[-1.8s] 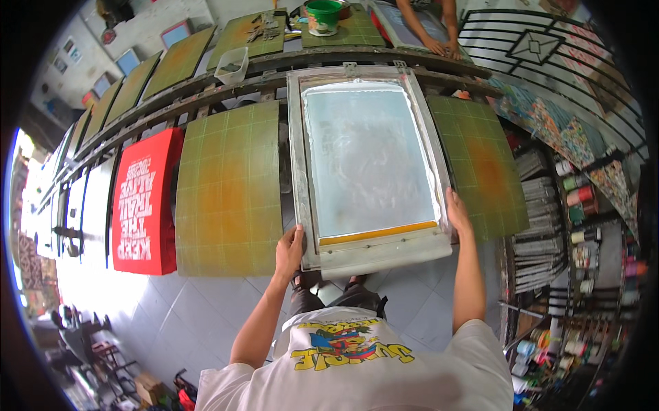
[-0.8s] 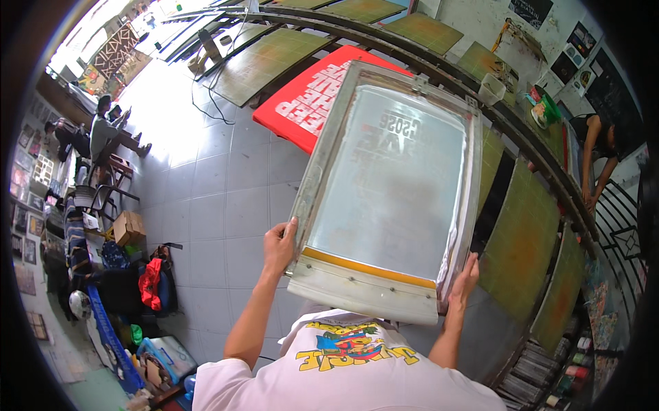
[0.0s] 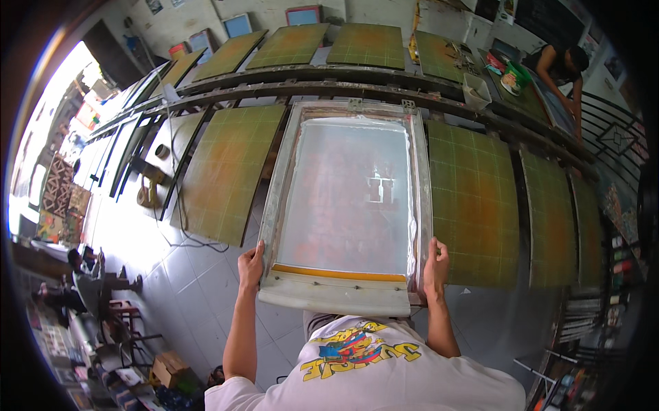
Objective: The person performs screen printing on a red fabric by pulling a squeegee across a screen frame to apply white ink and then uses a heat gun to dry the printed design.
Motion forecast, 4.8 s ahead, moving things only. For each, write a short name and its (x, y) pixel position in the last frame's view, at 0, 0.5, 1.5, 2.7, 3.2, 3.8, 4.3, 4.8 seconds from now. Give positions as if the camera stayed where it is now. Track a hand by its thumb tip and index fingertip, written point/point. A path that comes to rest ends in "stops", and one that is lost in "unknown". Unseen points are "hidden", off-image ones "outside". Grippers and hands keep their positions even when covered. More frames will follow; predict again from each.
metal screen printing frame: (348, 200) (349, 189) stops
squeegee with yellow blade: (336, 291) (319, 271) (327, 266) (344, 177) (356, 121) (330, 267) (336, 248) (358, 118)
left hand: (262, 243)/(266, 260) (259, 216)/(256, 234) (265, 212)/(269, 219) (298, 178)/(302, 166) (329, 120)/(326, 113) (287, 270)/(291, 254) (285, 249)/(296, 238) (328, 124)/(325, 112)
right hand: (433, 239)/(431, 242) (423, 233)/(424, 237) (358, 297)/(362, 278) (396, 191)/(394, 182) (392, 129)/(396, 126) (384, 274)/(382, 271) (386, 260)/(384, 256) (395, 129)/(398, 121)

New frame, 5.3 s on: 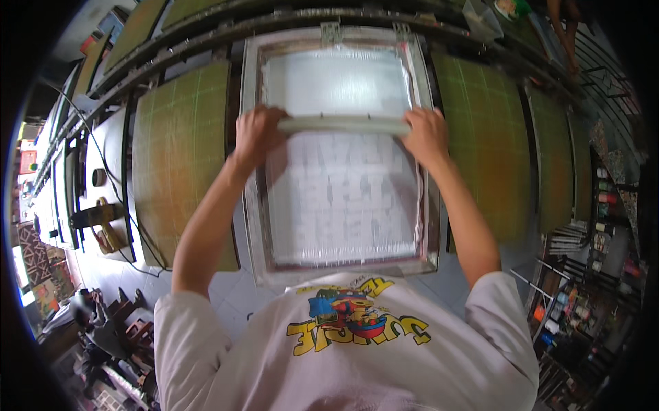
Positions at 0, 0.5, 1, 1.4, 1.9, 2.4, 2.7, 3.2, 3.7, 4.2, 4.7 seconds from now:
squeegee with yellow blade: (343, 124) (350, 258) (349, 226) (347, 244) (346, 262) (338, 76) (340, 40) (345, 162) (351, 271) (348, 197) (348, 225)
left hand: (291, 135)/(285, 117) (290, 271)/(298, 256) (285, 237)/(286, 220) (290, 256)/(296, 242) (291, 277)/(298, 264) (285, 84)/(286, 68) (295, 54)/(284, 38) (289, 172)/(287, 157) (296, 283)/(297, 270) (284, 217)/(286, 200) (291, 236)/(293, 222)
right hand: (406, 128)/(406, 125) (416, 255)/(413, 252) (419, 226)/(413, 218) (408, 243)/(405, 238) (406, 260)/(403, 257) (395, 81)/(394, 73) (392, 54)/(395, 42) (411, 165)/(410, 159) (413, 266)/(411, 262) (413, 210)/(412, 201) (411, 223)/(410, 218)

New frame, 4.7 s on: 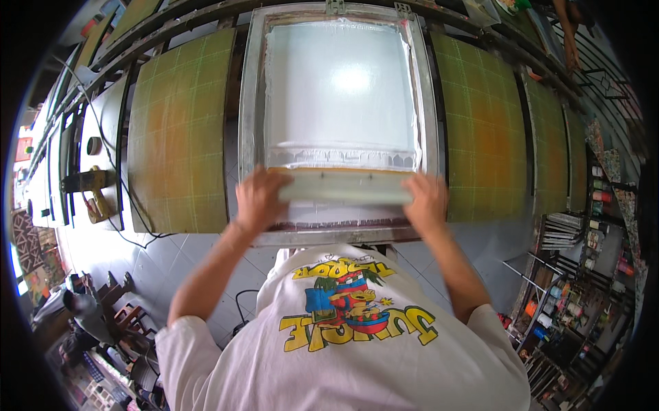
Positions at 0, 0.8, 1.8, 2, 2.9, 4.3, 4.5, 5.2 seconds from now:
squeegee with yellow blade: (343, 187) (341, 104) (342, 235) (343, 219) (344, 17) (340, 239) (342, 243) (342, 272)
left hand: (285, 198)/(287, 183) (275, 149)/(290, 127) (290, 261)/(291, 237) (290, 243)/(292, 226) (291, 44)/(283, 27) (248, 217)/(248, 232) (240, 215)/(243, 231) (247, 202)/(246, 210)
right hand: (407, 187)/(406, 182) (406, 138)/(400, 132) (407, 240)/(404, 233) (404, 228)/(401, 222) (400, 52)/(401, 40) (433, 198)/(431, 210) (444, 196)/(441, 207) (455, 197)/(437, 204)

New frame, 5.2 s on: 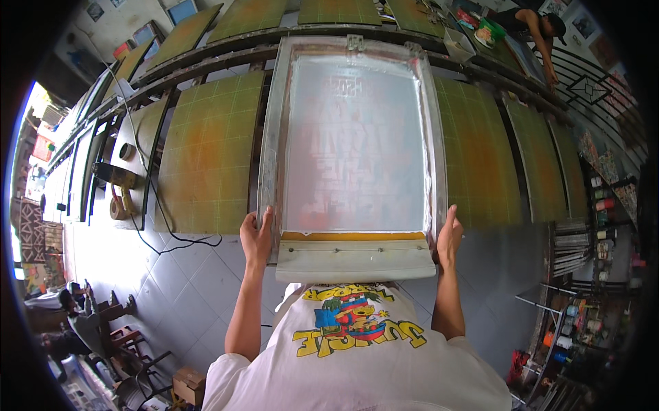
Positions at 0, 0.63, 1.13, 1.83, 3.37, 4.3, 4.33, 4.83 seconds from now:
metal screen printing frame: (354, 149) (471, 185) (516, 196) (518, 159) (524, 146) stops
squeegee with yellow blade: (355, 258) (454, 291) (515, 273) (535, 229) (545, 215) stops
left hand: (271, 209)/(268, 220) (407, 233)/(394, 232) (490, 228)/(471, 229) (503, 203)/(491, 202) (382, 322)/(384, 317) (138, 277)/(144, 271) (134, 271)/(139, 267) (129, 193)/(126, 192)
right hand: (454, 207)/(441, 220) (532, 267)/(520, 267) (560, 251)/(550, 259) (559, 201)/(555, 210) (495, 238)/(501, 238) (263, 273)/(265, 261) (257, 270)/(260, 258) (193, 238)/(203, 233)

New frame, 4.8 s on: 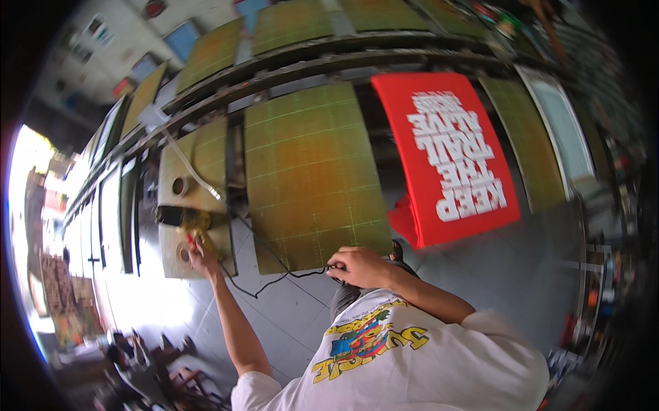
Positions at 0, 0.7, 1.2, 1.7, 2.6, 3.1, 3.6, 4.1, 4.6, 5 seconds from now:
yellow heat gun: (187, 220) (412, 249) (556, 233) (538, 199) (527, 194) (529, 197) (528, 195) (526, 196) (527, 199) (527, 193)
left hand: (196, 237)/(188, 236) (382, 283)/(400, 286) (466, 251)/(461, 250) (422, 210)/(409, 197) (428, 214)/(415, 199) (428, 214)/(416, 200) unknown
right hand: (329, 273)/(333, 265) (411, 282)/(397, 274) (548, 252)/(546, 250) (537, 216)/(534, 217) (529, 214)/(525, 212) (530, 216)/(527, 214) (528, 216)/(525, 214) (527, 217)/(524, 215) (529, 220)/(526, 218) (528, 213)/(525, 211)

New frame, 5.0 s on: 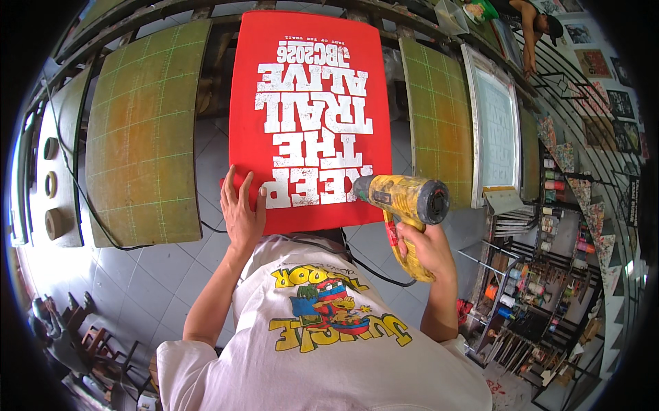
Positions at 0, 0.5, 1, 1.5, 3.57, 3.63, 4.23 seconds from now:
yellow heat gun: (404, 199) (407, 194) (399, 184) (404, 183) (416, 198) (417, 197) (414, 188)
right hand: (399, 226)/(397, 221) (400, 217)/(396, 211) (393, 211)/(391, 204) (395, 208)/(393, 201) (409, 223)/(407, 217) (409, 222)/(407, 216) (409, 212)/(406, 205)

